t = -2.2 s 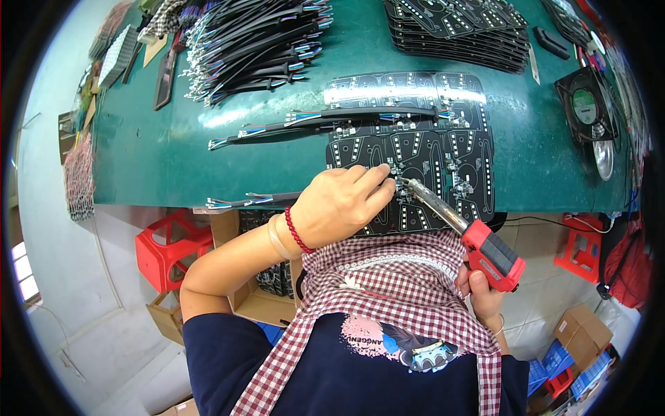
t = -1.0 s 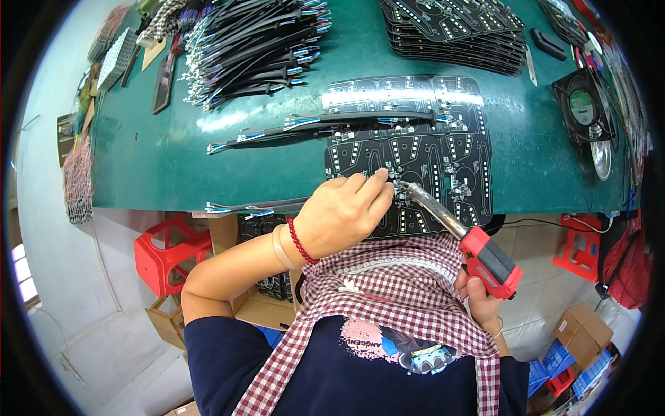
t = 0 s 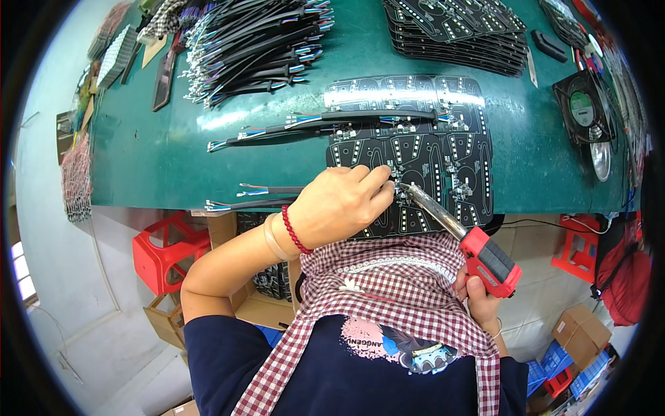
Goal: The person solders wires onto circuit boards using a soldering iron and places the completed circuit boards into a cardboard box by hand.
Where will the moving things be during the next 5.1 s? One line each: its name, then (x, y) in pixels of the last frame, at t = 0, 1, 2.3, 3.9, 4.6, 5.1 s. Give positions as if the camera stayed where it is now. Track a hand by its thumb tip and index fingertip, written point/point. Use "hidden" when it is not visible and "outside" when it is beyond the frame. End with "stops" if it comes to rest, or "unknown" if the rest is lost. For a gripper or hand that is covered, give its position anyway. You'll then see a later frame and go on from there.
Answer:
red soldering gun: (479, 252) (493, 250) (493, 243) (533, 232) (545, 235) (527, 244)
black sleeved wire cable: (291, 190) (292, 195) (293, 198) (314, 199) stops
black sleeved wire cable: hidden hidden hidden hidden (343, 113) (344, 184)
left hand: (368, 204)/(386, 187) (370, 206)/(386, 188) (370, 206)/(385, 188) (286, 57)/(289, 40) (383, 111)/(418, 106) (415, 200)/(442, 184)
right hand: (466, 279)/(460, 280) (479, 280)/(471, 265) (488, 271)/(479, 254) (530, 260)/(511, 240) (542, 260)/(524, 240) (523, 271)/(508, 253)

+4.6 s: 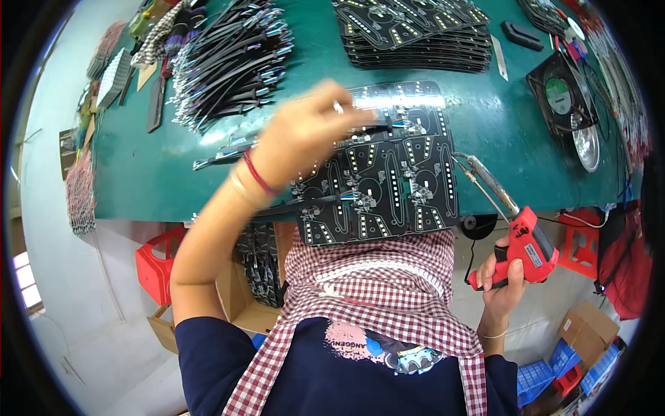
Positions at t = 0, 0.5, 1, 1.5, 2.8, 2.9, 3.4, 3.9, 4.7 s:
red soldering gun: (525, 233) (506, 244) (492, 247) (489, 248) (483, 260) (482, 261) (486, 259) (484, 259) (496, 244)
black sleeved wire cable: (301, 130) (310, 195) (310, 198) (310, 203) (311, 187) (310, 188) (311, 193) (310, 193) (308, 199)
left hand: (340, 125)/(371, 115) (381, 206)/(407, 190) (383, 206)/(405, 188) (384, 207)/(406, 187) (380, 199)/(402, 187) (382, 199)/(403, 187) (378, 205)/(398, 186) stops
right hand: (522, 259)/(504, 240) (502, 272)/(487, 254) (488, 275)/(474, 259) (485, 275)/(475, 255) (467, 286)/(465, 282) (466, 284)/(465, 280) (471, 286)/(470, 280) (468, 285)/(467, 280) (490, 273)/(482, 256)

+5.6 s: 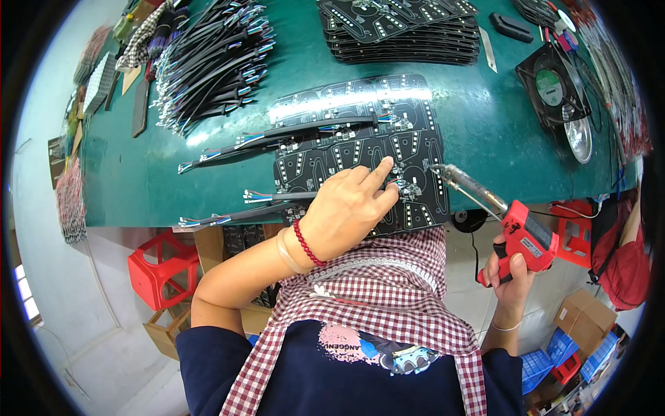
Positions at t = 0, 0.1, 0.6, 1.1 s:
red soldering gun: (519, 225) (523, 224) (539, 222) (556, 229)
black circuit board panel: (364, 185) (364, 185) (363, 178) (358, 131)
black sleeved wire cable: (273, 210) (273, 210) (263, 202) (275, 147)
black sleeved wire cable: (303, 196) (307, 192) (281, 186) (322, 133)
left hand: (375, 201)/(391, 187) (376, 207)/(392, 189) (359, 232)/(393, 155) (347, 118)/(324, 85)
right hand: (518, 254)/(497, 237) (522, 254)/(501, 236) (537, 251)/(515, 231) (551, 253)/(531, 231)

